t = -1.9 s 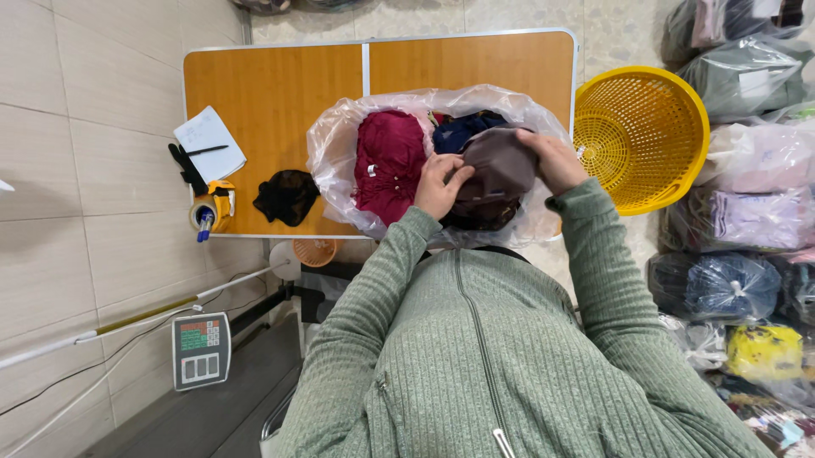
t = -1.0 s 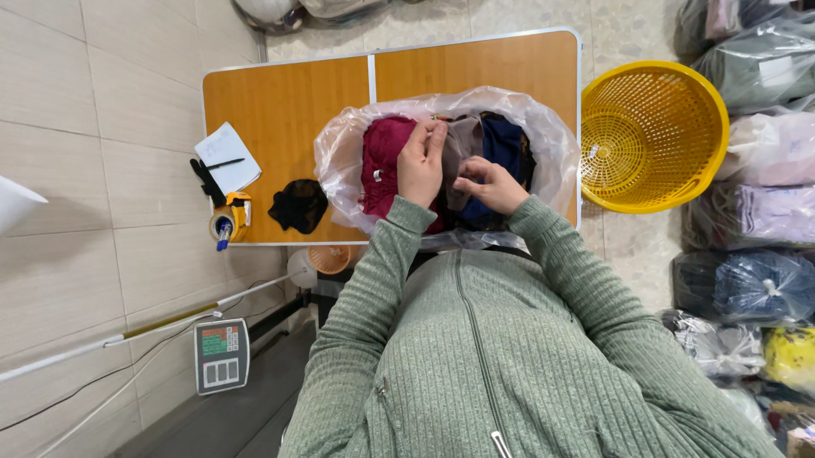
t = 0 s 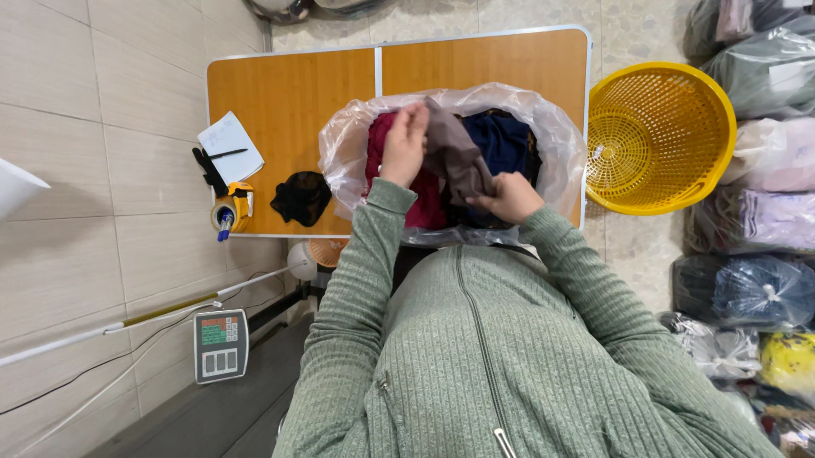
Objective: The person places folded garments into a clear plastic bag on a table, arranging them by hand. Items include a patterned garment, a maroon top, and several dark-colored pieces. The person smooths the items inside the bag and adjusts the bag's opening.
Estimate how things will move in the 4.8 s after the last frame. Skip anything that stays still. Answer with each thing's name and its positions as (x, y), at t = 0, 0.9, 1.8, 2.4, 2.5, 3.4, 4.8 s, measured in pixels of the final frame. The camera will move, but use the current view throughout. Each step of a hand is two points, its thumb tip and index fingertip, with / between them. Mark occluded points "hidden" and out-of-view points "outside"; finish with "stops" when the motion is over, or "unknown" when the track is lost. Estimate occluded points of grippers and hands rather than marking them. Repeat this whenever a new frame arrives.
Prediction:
gray-brown garment: (458, 155) (485, 151) (498, 132) (480, 161) (481, 159) (517, 157) (517, 157)
black sheer garment: (302, 197) (302, 197) (302, 197) (302, 197) (302, 197) (302, 197) (316, 182)
left hand: (424, 115)/(430, 113) (422, 153)/(435, 153) (456, 147)/(461, 136) (466, 213)/(462, 191) (461, 210)/(457, 187) (292, 209)/(278, 194) (227, 175)/(222, 170)
right hand: (466, 200)/(477, 197) (515, 136)/(505, 146) (525, 151)/(522, 151) (482, 199)/(500, 157) (471, 199)/(491, 153) (307, 213)/(303, 169) (275, 202)/(263, 153)

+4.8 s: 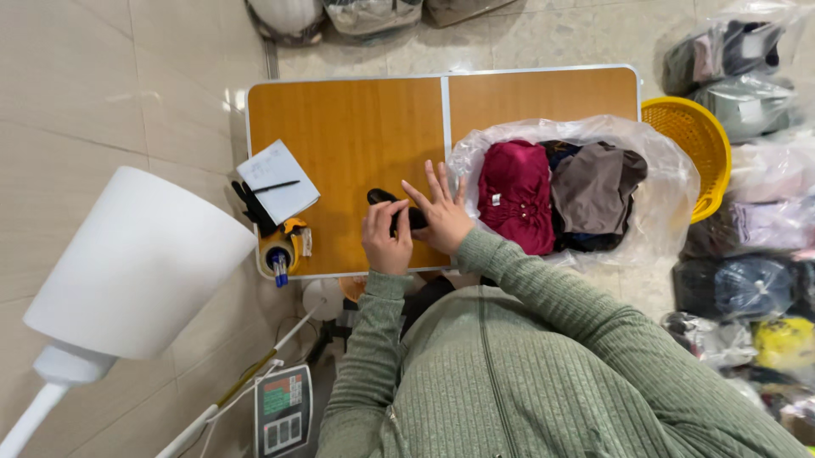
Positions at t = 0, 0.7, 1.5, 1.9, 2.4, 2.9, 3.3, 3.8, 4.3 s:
black sheer garment: (400, 211) (608, 177) (614, 143) (558, 177) (564, 185) (553, 201) (572, 201) (577, 194) (576, 177)
clear plastic bag: (573, 191) (573, 191) (573, 191) (573, 191) (573, 191) (573, 191) (573, 191) (573, 191) (523, 186)
left hand: (405, 208)/(402, 202) (693, 223)/(731, 159) (655, 172)/(661, 161) (578, 222)/(583, 216) (576, 214)/(575, 199) (551, 184)/(553, 168) (589, 173)/(580, 140) (581, 163)/(573, 147) (598, 206)/(603, 166)
right hand: (414, 234)/(407, 183) (685, 205)/(693, 185) (696, 164)/(703, 154) (625, 192)/(619, 192) (620, 194)/(616, 181) (594, 173)/(593, 170) (599, 170)/(601, 152) (634, 170)/(660, 136) (651, 171)/(657, 163)

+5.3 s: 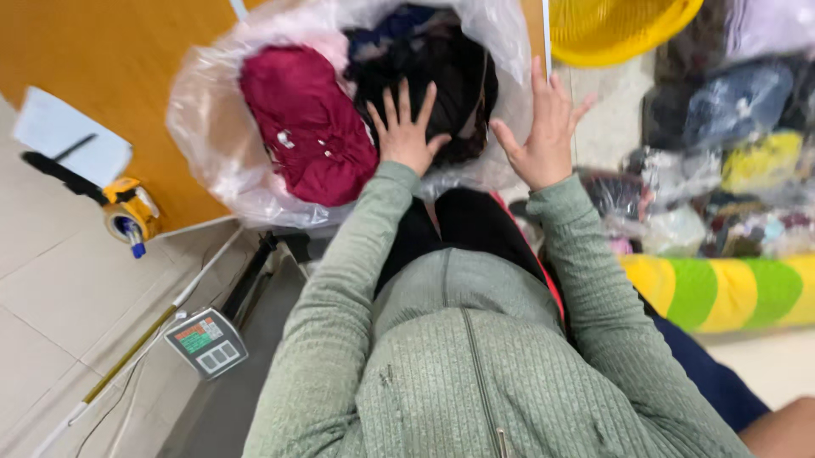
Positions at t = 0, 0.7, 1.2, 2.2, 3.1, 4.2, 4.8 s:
left hand: (449, 137)/(432, 82) (433, 103)/(419, 61) (438, 96)/(423, 51) (366, 110)/(312, 88) (398, 119)/(366, 87) (339, 81)/(321, 42) (399, 159)/(391, 136)
right hand: (494, 126)/(543, 66) (418, 102)/(431, 60) (427, 93)/(435, 50) (416, 104)/(448, 56) (407, 97)/(422, 48) (415, 86)/(436, 40) (440, 141)/(454, 103)

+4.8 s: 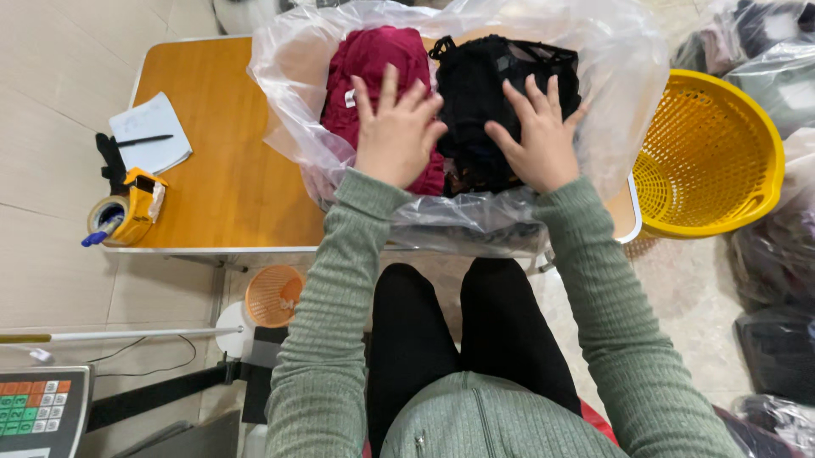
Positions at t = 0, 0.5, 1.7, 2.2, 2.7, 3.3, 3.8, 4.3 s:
clear plastic bag: (452, 117) (434, 123) (449, 142) (452, 137) (454, 141) (456, 115) stops
left hand: (441, 131)/(435, 103) (496, 189)/(509, 128) (508, 173)/(547, 128) (534, 178)/(553, 146) (476, 187)/(537, 170) (457, 65)/(442, 28) (429, 91)/(415, 55) (433, 97)/(419, 60)
right hand: (490, 131)/(509, 87) (533, 220)/(524, 216) (560, 281)/(545, 280) (549, 294)/(540, 292) (550, 299)/(540, 297) (468, 79)/(469, 40) (459, 83)/(472, 40) (461, 87)/(474, 43)

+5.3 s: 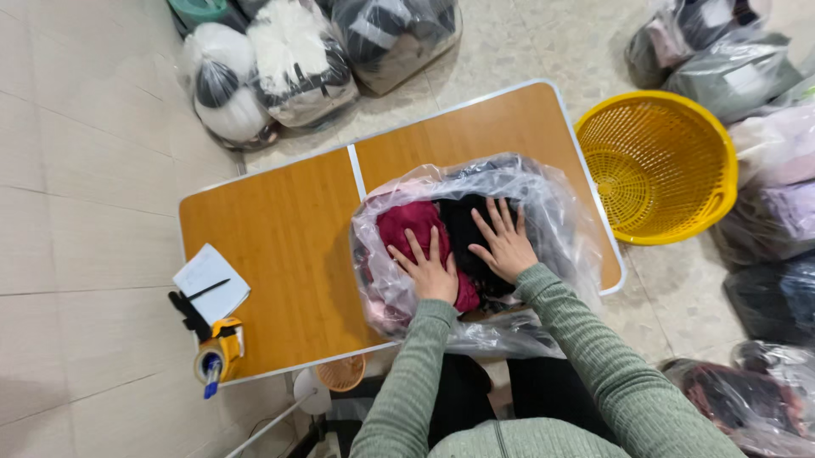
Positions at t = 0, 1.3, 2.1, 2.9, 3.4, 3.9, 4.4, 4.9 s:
clear plastic bag: (471, 254) (467, 249) (474, 243) (447, 242) (462, 234) stops
left hand: (454, 254)/(434, 225) (375, 269)/(335, 276) (366, 246)/(333, 224) (367, 169)/(373, 167) (402, 241)/(368, 209) (414, 262)/(376, 231) (435, 271)/(411, 239) (460, 271)/(443, 236)
right hand: (471, 247)/(474, 210) (574, 170)/(568, 165) (576, 186)/(587, 171) (493, 151)/(500, 119) (396, 248)/(387, 218) (397, 251)/(391, 208) (414, 224)/(422, 184) (482, 236)/(488, 196)

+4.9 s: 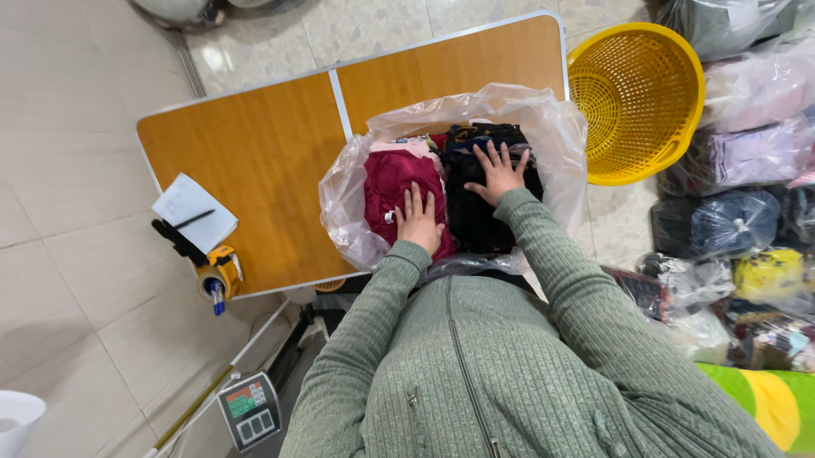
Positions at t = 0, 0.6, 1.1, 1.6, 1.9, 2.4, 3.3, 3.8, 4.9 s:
left hand: (443, 227)/(429, 191) (443, 231)/(413, 195) (430, 233)/(409, 197) (432, 234)/(415, 196) (439, 224)/(415, 196) (467, 228)/(452, 195) (467, 238)/(455, 203) (467, 239)/(456, 204) (413, 287)/(400, 255)
right hand: (466, 190)/(476, 147) (452, 120)/(474, 100) (443, 160)/(466, 141) (452, 156)/(466, 128) (461, 196)/(477, 156) (522, 183)/(539, 154) (503, 178)/(545, 158) (494, 173)/(535, 154) (423, 232)/(420, 197)

